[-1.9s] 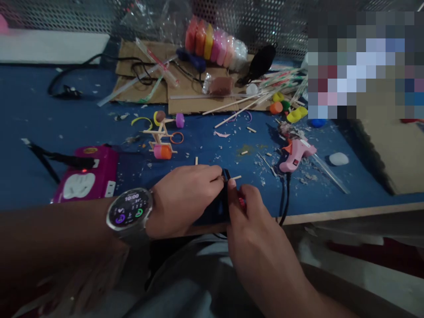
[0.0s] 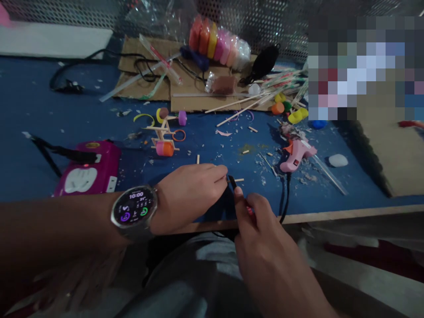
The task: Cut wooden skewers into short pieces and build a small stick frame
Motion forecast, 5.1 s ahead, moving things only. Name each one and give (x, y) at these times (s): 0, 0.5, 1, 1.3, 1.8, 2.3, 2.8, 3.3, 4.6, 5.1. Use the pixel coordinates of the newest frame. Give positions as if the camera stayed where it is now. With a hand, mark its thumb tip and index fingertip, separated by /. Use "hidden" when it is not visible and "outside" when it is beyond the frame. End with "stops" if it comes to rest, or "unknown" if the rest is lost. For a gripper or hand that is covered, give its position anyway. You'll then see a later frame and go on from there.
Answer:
red utility knife: (246, 206) (244, 204) (246, 203) (249, 212) (244, 204) (245, 198) (270, 190) (252, 159) (254, 143) (254, 143)
wooden skewer piece: (235, 180) (236, 178) (236, 179) (234, 179) (234, 178) (234, 176) (231, 176) (235, 174) (234, 168) (234, 171)
left hand: (236, 221)/(221, 191) (239, 224)/(221, 195) (236, 222)/(221, 191) (227, 202)/(221, 191) (236, 227)/(221, 195) (236, 221)/(221, 192) (214, 183)/(218, 183) (224, 175)/(219, 176) (229, 165)/(231, 183) (230, 168)/(228, 188)
right hand: (244, 230)/(219, 199) (240, 230)/(223, 204) (242, 225)/(220, 196) (247, 241)/(216, 207) (237, 232)/(219, 206) (244, 224)/(226, 200) (272, 201)/(262, 171) (255, 173)/(246, 164) (240, 168)/(249, 187) (242, 173)/(254, 191)

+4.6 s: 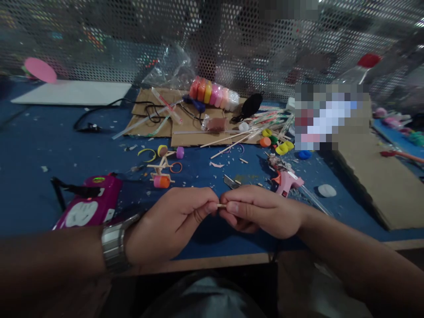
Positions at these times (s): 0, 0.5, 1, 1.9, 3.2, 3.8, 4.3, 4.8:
red utility knife: (237, 184) (237, 184) (261, 208) (230, 191) (238, 188) (233, 191) stops
wooden skewer piece: (221, 206) (221, 209) (220, 187) (203, 169) (201, 166) (212, 175) stops
left hand: (217, 203)/(221, 219) (217, 206)/(217, 224) (209, 185)/(212, 202) (206, 176)/(203, 195) (201, 177)/(200, 194) (210, 181)/(205, 203) (209, 186)/(206, 203) (214, 178)/(202, 204)
right hand: (223, 209)/(236, 225) (224, 215)/(240, 229) (230, 187)/(236, 184) (236, 202)/(216, 183) (245, 198)/(223, 177) (239, 199)/(218, 180) (232, 200)/(214, 179) (236, 199)/(217, 179)

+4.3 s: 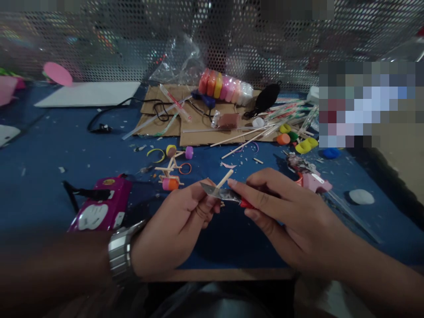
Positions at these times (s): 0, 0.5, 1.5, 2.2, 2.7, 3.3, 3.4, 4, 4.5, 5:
red utility knife: (244, 202) (248, 201) (247, 204) (265, 174) (248, 188) (245, 194) stops
wooden skewer piece: (223, 181) (225, 180) (218, 180) (206, 168) (225, 189) (236, 225) (237, 227) (240, 232) (236, 234) (239, 238)
left hand: (222, 193)/(218, 211) (229, 187)/(214, 214) (214, 192)/(210, 215) (208, 175)/(207, 200) (230, 193)/(219, 220) (237, 226)/(230, 250) (237, 227)/(231, 251) (242, 232)/(226, 257) (235, 233)/(227, 259) (239, 236)/(223, 266)
right hand: (248, 209)/(227, 184) (254, 208)/(230, 185) (253, 211)/(231, 188) (266, 182)/(249, 157) (245, 194)/(238, 178) (236, 229)/(244, 247) (237, 230)/(245, 248) (242, 234)/(261, 258) (238, 239)/(247, 260) (242, 247)/(264, 266)

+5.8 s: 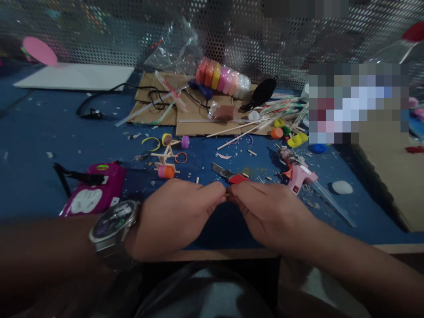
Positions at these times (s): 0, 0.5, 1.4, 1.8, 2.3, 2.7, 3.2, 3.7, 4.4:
red utility knife: (237, 178) (237, 178) (237, 178) (237, 178) (237, 178) (237, 178) (241, 178) (256, 178) (241, 232)
wooden skewer piece: (227, 193) (229, 192) (205, 161) (205, 155) (215, 157) stops
short wooden skewer piece: hidden hidden (243, 170) (239, 162) (227, 182) (224, 185) (226, 190) (226, 203) (219, 205)
left hand: (219, 195)/(208, 212) (215, 194)/(211, 207) (205, 170)/(219, 160) (208, 176)/(200, 137) (230, 187)/(223, 186) (229, 188)/(225, 189) (226, 198)/(226, 199) (221, 203)/(222, 204) (211, 210)/(209, 214)
right hand: (240, 195)/(233, 209) (237, 198)/(229, 206) (241, 174)/(224, 171) (237, 167)/(227, 161) (223, 195)/(230, 178) (220, 206)/(232, 185) (235, 183)/(232, 169) (252, 178)/(238, 165) (247, 241)/(226, 213)

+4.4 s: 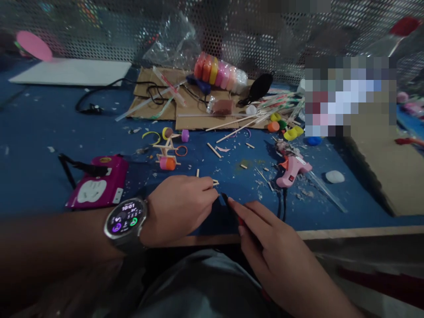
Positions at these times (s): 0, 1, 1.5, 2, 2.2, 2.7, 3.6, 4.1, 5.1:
left hand: (210, 200)/(209, 203) (209, 218)/(211, 209) (226, 229)/(216, 198) (228, 230)/(217, 196) (228, 229)/(216, 196) (225, 229)/(217, 195) (218, 224)/(217, 194) (219, 223)/(216, 192) (218, 222)/(216, 191)
right hand: (244, 225)/(225, 201) (237, 223)/(220, 196) (241, 226)/(224, 199) (237, 225)/(221, 197) (238, 224)/(221, 198) (237, 224)/(221, 196) (242, 226)/(225, 201) (238, 223)/(222, 198) (231, 219)/(215, 202)

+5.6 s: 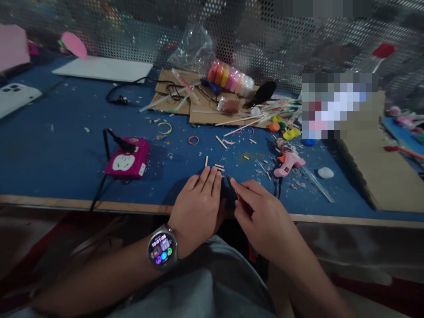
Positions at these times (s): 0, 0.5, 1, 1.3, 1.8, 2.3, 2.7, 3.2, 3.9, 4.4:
red utility knife: (240, 198) (237, 196) (234, 195) (237, 201) (237, 195) (238, 201) (262, 164) (244, 141) (253, 145) (253, 145)
left hand: (223, 198)/(221, 174) (224, 197)/(221, 173) (223, 199)/(221, 173) (223, 198)/(221, 173) (224, 198)/(221, 171) (221, 195)/(220, 170) (212, 176)/(213, 156) (203, 163)/(208, 155) (206, 167)/(208, 165) (207, 168)/(207, 166)
right hand: (240, 199)/(227, 180) (236, 197)/(224, 179) (233, 196)/(220, 182) (238, 203)/(225, 185) (235, 197)/(223, 179) (237, 202)/(223, 184) (260, 167)/(247, 152) (233, 154)/(228, 152) (221, 166)/(217, 170) (219, 165)/(217, 169)

